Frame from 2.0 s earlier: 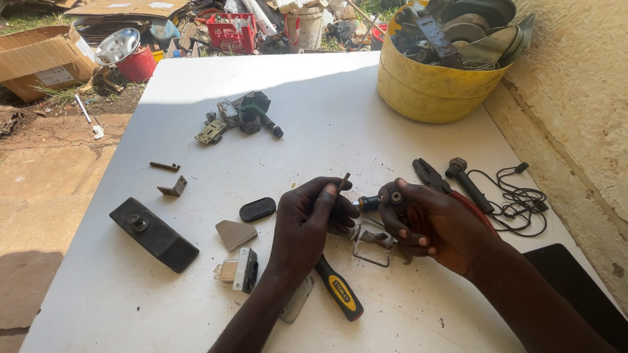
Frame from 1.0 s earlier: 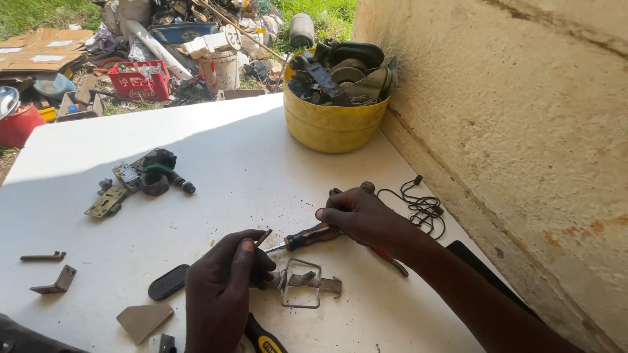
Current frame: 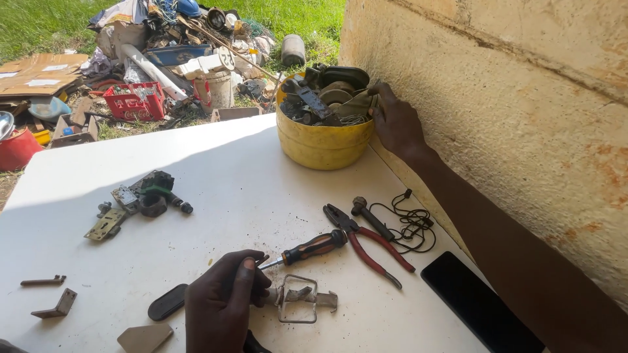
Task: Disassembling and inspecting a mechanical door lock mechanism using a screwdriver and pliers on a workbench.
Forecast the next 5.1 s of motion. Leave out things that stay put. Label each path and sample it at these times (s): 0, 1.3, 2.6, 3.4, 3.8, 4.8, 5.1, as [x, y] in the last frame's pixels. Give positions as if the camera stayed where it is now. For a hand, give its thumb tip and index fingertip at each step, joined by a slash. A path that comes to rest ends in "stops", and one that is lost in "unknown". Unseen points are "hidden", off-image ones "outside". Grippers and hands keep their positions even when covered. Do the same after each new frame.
thin threaded bolt: [261, 261] [262, 258] [272, 264] [268, 265] [269, 263] [272, 267] [273, 267]
left hand: [247, 263]/[264, 262] [254, 264]/[265, 256] [266, 266]/[274, 264] [263, 266]/[269, 263] [262, 266]/[269, 264] [267, 267]/[274, 268] [269, 266]/[278, 265]
right hand: [375, 109]/[370, 94] [299, 102]/[287, 101] [275, 261]/[281, 263] [276, 270]/[277, 262] [276, 271]/[280, 264] [278, 270]/[286, 269] [277, 267]/[281, 265]

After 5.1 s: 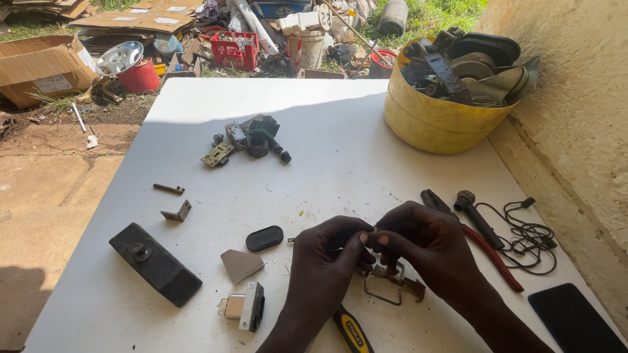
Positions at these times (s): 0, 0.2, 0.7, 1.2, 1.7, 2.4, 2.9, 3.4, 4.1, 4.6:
thin threaded bolt: [370, 236] [368, 232] [365, 229] [367, 230] [378, 231] [369, 225] [370, 227] [367, 228] [376, 223] [373, 229]
small metal nut piece: [374, 236] [373, 235] [371, 232] [372, 234] [383, 231] [376, 227] [378, 229] [380, 230] [383, 228] [382, 238]
left hand: [367, 234]/[375, 236] [364, 231]/[372, 233] [361, 231]/[367, 230] [360, 233]/[366, 229] [371, 237]/[379, 232] [357, 228]/[367, 224] [359, 230]/[368, 225] [362, 229]/[355, 225] [366, 231]/[361, 201] [363, 232]/[371, 219]
right hand: [374, 237]/[377, 237] [379, 233]/[377, 234] [373, 237]/[374, 235] [377, 234]/[375, 233] [386, 221]/[391, 257] [422, 205]/[379, 252] [418, 206]/[378, 253] [405, 209]/[392, 274] [381, 230]/[385, 227] [412, 209]/[372, 256]

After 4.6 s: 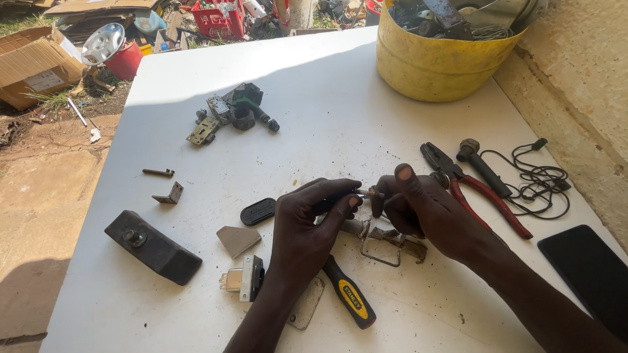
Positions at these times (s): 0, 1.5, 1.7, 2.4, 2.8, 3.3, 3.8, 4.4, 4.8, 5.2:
right hand: [405, 167]/[369, 220] [398, 171]/[378, 201] [389, 178]/[381, 212] [371, 199]/[364, 201] [379, 189]/[375, 218] [380, 187]/[373, 215] [374, 203]/[368, 202] [376, 192]/[369, 209] stops

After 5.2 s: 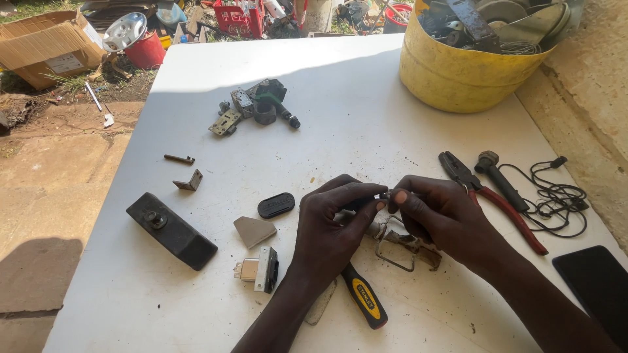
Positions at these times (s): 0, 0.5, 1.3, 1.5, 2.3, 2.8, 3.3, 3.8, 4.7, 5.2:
left hand: [380, 202]/[388, 185] [383, 202]/[387, 189] [385, 207]/[390, 193] [382, 205]/[389, 192] [387, 205]/[390, 194] [387, 207]/[397, 190] [391, 208]/[397, 196] [386, 206]/[393, 191] [376, 203]/[386, 191] [330, 178]/[334, 151]
right hand: [399, 194]/[384, 212] [395, 200]/[392, 212] [399, 206]/[391, 214] [397, 205]/[391, 210] [391, 209]/[389, 212] [406, 185]/[396, 220] [393, 197]/[404, 227] [394, 197]/[388, 215] [393, 195]/[386, 214] [439, 22]/[448, 30]

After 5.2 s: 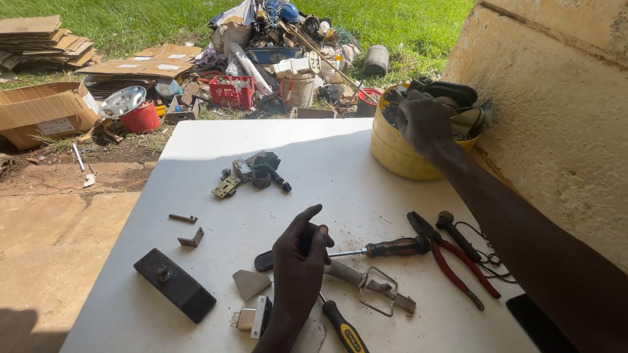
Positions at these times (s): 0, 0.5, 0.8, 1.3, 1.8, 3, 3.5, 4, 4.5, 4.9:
white switch block with black knob: [253, 318] [253, 318] [253, 318] [322, 252] [429, 181] hidden hidden hidden hidden hidden
green and black valve: [268, 165] [268, 165] [268, 165] [268, 165] [268, 165] [268, 165] [276, 173] [318, 215] stops
brass lock plate: [227, 186] [227, 186] [227, 186] [227, 186] [227, 186] [227, 186] [227, 186] [227, 186] [230, 192] [265, 236]
silver metal latch box: [242, 170] [242, 170] [242, 170] [242, 170] [242, 170] [242, 170] [242, 170] [242, 170] [263, 188] [283, 205]
left hand: [321, 229]/[323, 208] [288, 208]/[296, 188] [228, 215]/[235, 198] [312, 258]/[310, 225] [307, 249]/[312, 229] [315, 261]/[321, 238] [314, 260]/[320, 246] [321, 257]/[326, 240] [316, 259]/[322, 250] [336, 274]/[337, 259]
right hand: [397, 113]/[405, 119] [346, 266]/[341, 253] outside/[247, 290] [323, 276]/[320, 240] [430, 189]/[429, 167] [354, 123]/[348, 120] [249, 188]/[257, 172] [260, 201]/[260, 168] [248, 200]/[231, 189] [272, 234]/[253, 216]

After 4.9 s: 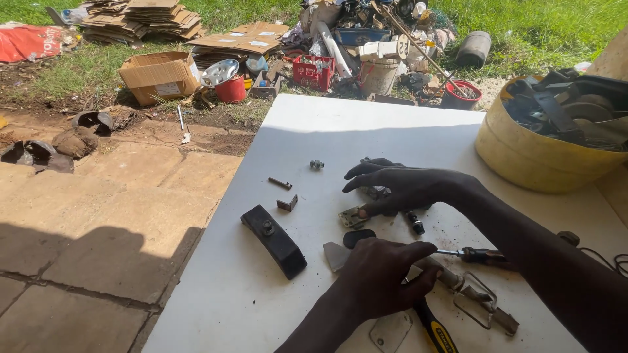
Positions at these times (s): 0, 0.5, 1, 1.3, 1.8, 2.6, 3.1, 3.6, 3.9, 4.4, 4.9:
green and black valve: [412, 218] [412, 218] [412, 218] [412, 218] [441, 248] [463, 249] [464, 251] [464, 246] [464, 246] [463, 249] [461, 252]
short silver bolt with nut: [317, 165] [335, 150] [386, 166] hidden hidden [438, 210] stops
rusty bolt with square nut: [280, 183] [280, 183] [280, 183] [282, 177] [423, 213] [456, 234] [461, 244] [460, 245] [463, 237] [464, 241] [459, 240]
left hand: [433, 270]/[433, 255] [423, 264]/[414, 267] [266, 176]/[278, 164] [274, 180]/[281, 176] [419, 216]/[423, 213] [446, 247]/[453, 251] [453, 249]/[460, 252] [450, 249]/[461, 249] [453, 249]/[462, 250] stops
right hand: [364, 216]/[344, 195] [349, 154]/[339, 157] [386, 171]/[378, 166] [411, 180]/[399, 177] [417, 222]/[408, 219] [479, 235]/[470, 254] [468, 244]/[465, 247] [465, 251]/[465, 247] [465, 254]/[464, 233] [474, 242]/[461, 235] [460, 251]/[458, 244]

